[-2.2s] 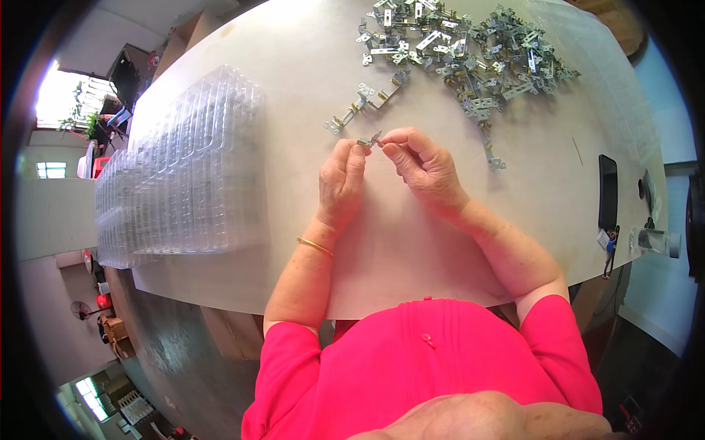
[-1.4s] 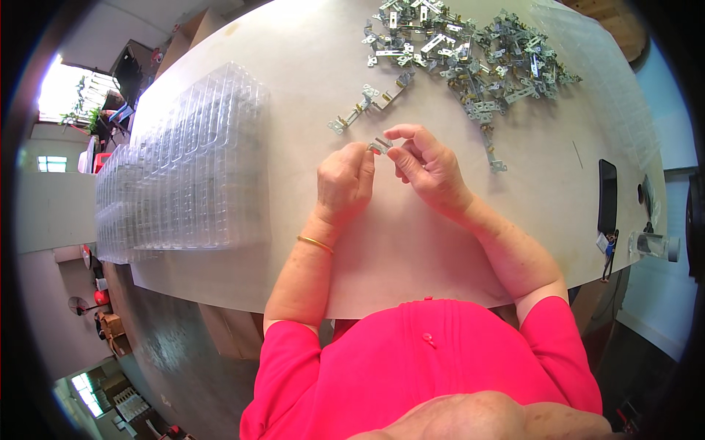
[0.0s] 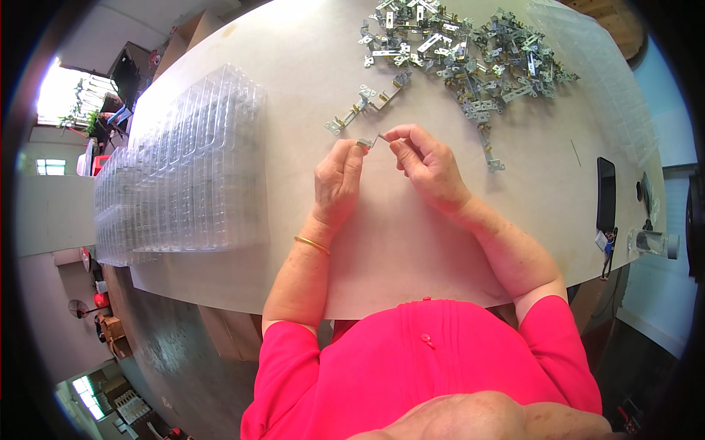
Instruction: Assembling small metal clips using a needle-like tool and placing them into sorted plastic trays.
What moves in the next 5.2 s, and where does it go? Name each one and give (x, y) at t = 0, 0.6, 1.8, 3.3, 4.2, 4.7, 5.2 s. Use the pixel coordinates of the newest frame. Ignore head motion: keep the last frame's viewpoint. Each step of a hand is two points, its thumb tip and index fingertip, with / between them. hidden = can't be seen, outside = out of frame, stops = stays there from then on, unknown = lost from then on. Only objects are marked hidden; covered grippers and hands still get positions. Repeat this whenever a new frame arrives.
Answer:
thin metal pin tool: (384, 139) (385, 144) (392, 123) (415, 114) (413, 122) (413, 131) (416, 139)
slotted metal clip: (367, 143) (389, 157) (378, 134) (399, 148) (135, 136) (146, 150) (155, 143)
left hand: (357, 147)/(365, 152) (375, 158)/(376, 159) (373, 154)/(378, 146) (395, 160)/(384, 146) (139, 151)/(141, 152) (146, 153)/(144, 161) (154, 151)/(152, 156)
right hand: (393, 144)/(390, 140) (400, 143)/(386, 146) (406, 131)/(402, 125) (420, 123)/(412, 122) (417, 128)/(410, 125) (416, 137)/(413, 133) (419, 143)/(415, 139)

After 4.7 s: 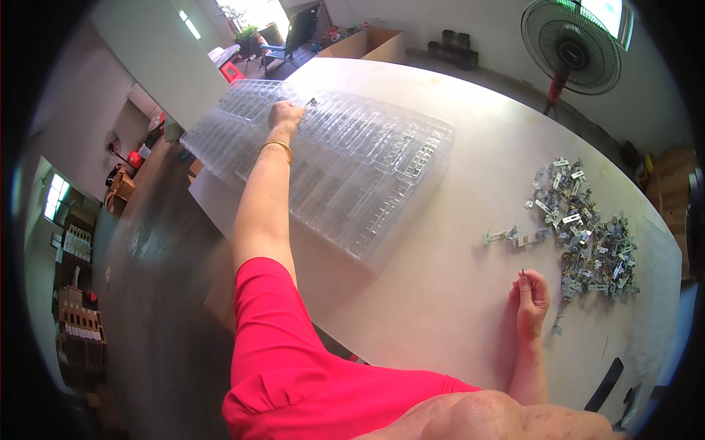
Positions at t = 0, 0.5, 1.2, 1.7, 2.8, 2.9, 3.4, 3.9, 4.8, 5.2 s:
thin metal pin tool: (523, 273) (522, 280) (512, 267) hidden (514, 260) (512, 260) (511, 261) (523, 267) (516, 262) (515, 261)
slotted metal clip: (500, 236) (500, 236) (500, 236) (500, 225) (496, 255) (494, 255) (501, 261) (513, 275) (495, 256) (501, 263)
left hand: (306, 109)/(298, 112) (314, 113)/(307, 115) (479, 243)/(479, 238) (494, 228)/(490, 218) (497, 266)/(496, 249) (495, 266)/(495, 249) (493, 264)/(501, 254) (502, 278)/(511, 271) (497, 266)/(497, 252) (498, 271)/(506, 257)

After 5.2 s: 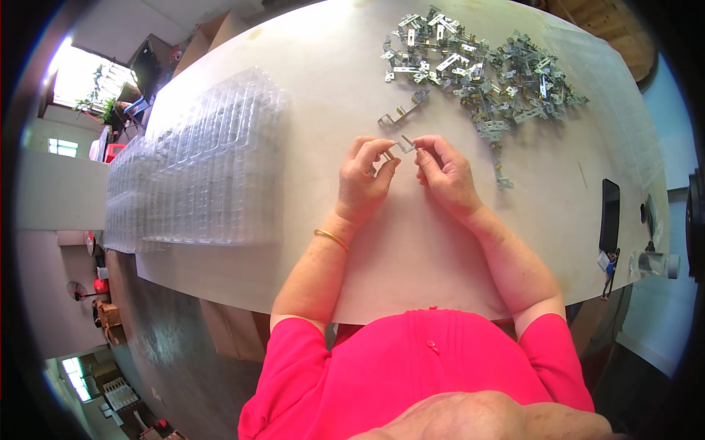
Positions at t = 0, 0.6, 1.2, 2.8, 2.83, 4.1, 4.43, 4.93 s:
thin metal pin tool: (409, 141) (424, 135) (415, 146) (404, 148) (404, 150) (407, 147) (406, 147) (403, 158)
slotted metal clip: (392, 152) (411, 166) (405, 148) (398, 153) (398, 154) (388, 153) (400, 157) (397, 169)
left hand: (396, 161)/(392, 144) (408, 172)/(411, 157) (387, 154)/(394, 143) (394, 159)/(394, 162) (397, 159)/(396, 162) (386, 149)/(391, 161) (395, 158)/(398, 167) (407, 171)/(403, 170)
right hand: (419, 154)/(413, 147) (429, 141)/(419, 145) (420, 153)/(417, 149) (414, 158)/(410, 149) (414, 160)/(410, 151) (414, 155)/(411, 153) (416, 155)/(411, 151) (416, 161)/(407, 154)

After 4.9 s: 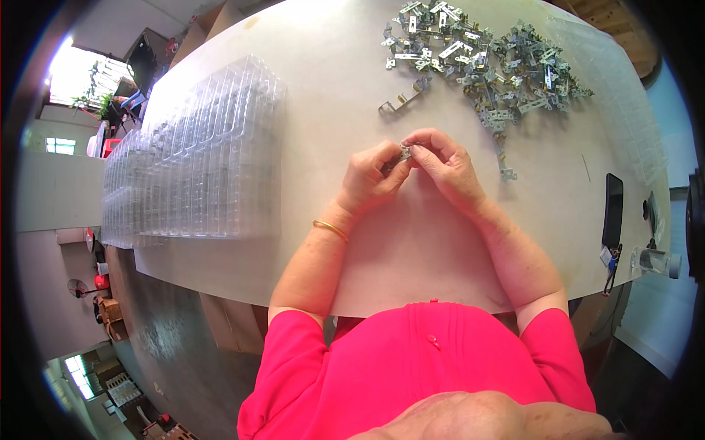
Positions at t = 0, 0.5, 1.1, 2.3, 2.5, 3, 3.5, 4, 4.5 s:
thin metal pin tool: (404, 146) (404, 140) (423, 122) (406, 136) (405, 136) (413, 135) (418, 131) (416, 131) hidden
slotted metal clip: (398, 158) (395, 153) (399, 130) (357, 115) (354, 116) (360, 117) (341, 104) (147, 181) (159, 183)
left hand: (408, 161)/(404, 159) (404, 157)/(397, 153) (395, 149)/(395, 140) (356, 126)/(352, 127) (356, 125)/(347, 124) (357, 128)/(348, 134) (341, 125)/(332, 130) (150, 189)/(153, 196) (159, 188)/(159, 195)
right hand: (417, 150)/(408, 142) (415, 146)/(409, 142) (430, 132)/(427, 124) (415, 148)/(414, 144) (414, 147)/(413, 143) (420, 143)/(418, 140) stops

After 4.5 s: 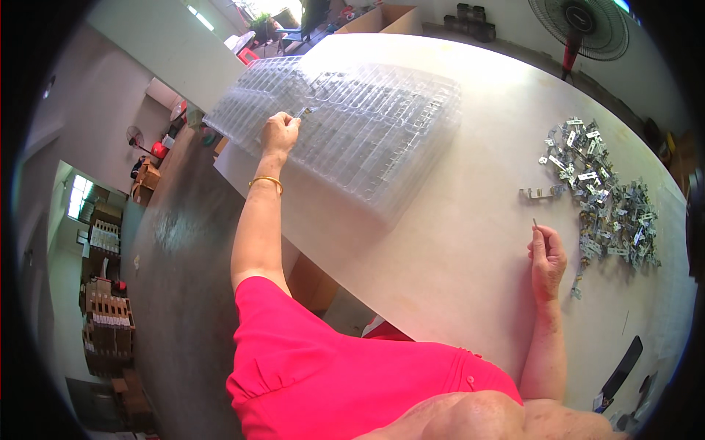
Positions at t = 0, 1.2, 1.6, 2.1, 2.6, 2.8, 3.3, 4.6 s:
thin metal pin tool: hidden (547, 218) (548, 215) (547, 215) (542, 218) (535, 211) (525, 183) (525, 191)
slotted metal clip: (541, 196) (541, 196) (541, 189) (499, 201) (509, 193) (503, 181) (502, 172) (519, 194)
left hand: (299, 118)/(293, 123) (529, 192)/(529, 185) (531, 194)/(529, 185) (502, 195)/(494, 195) (507, 194)/(502, 185) (501, 178)/(501, 173) (497, 168)/(504, 169) (516, 193)/(519, 189)

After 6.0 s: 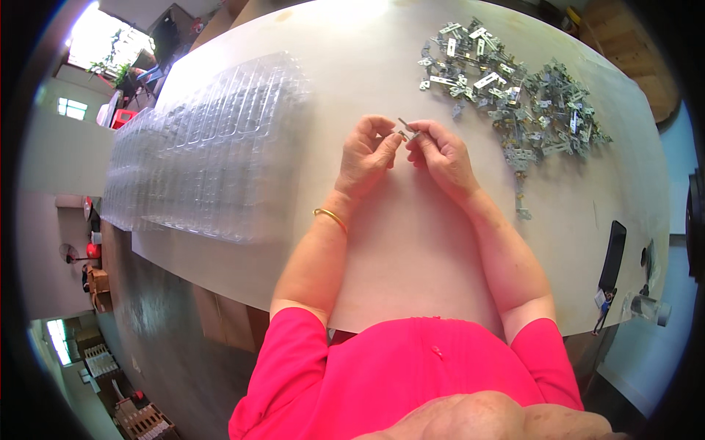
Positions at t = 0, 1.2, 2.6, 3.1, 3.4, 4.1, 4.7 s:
thin metal pin tool: (405, 124) (430, 115) (404, 126) (407, 123) (414, 116) (406, 124) (401, 124)
slotted metal clip: (403, 135) (406, 127) (397, 128) (399, 136) (393, 125) (396, 129) (410, 140)
left hand: (399, 135)/(398, 129) (386, 129)/(399, 123) (391, 131)/(391, 131) (404, 138)/(400, 137) (383, 125)/(393, 132) (389, 130)/(393, 133) (403, 144)/(402, 143)
right hand: (418, 135)/(409, 130) (434, 121)/(426, 120) (410, 133)/(410, 134) (414, 131)/(414, 126) (420, 127)/(419, 126) (415, 133)/(415, 129) (424, 135)/(410, 130)

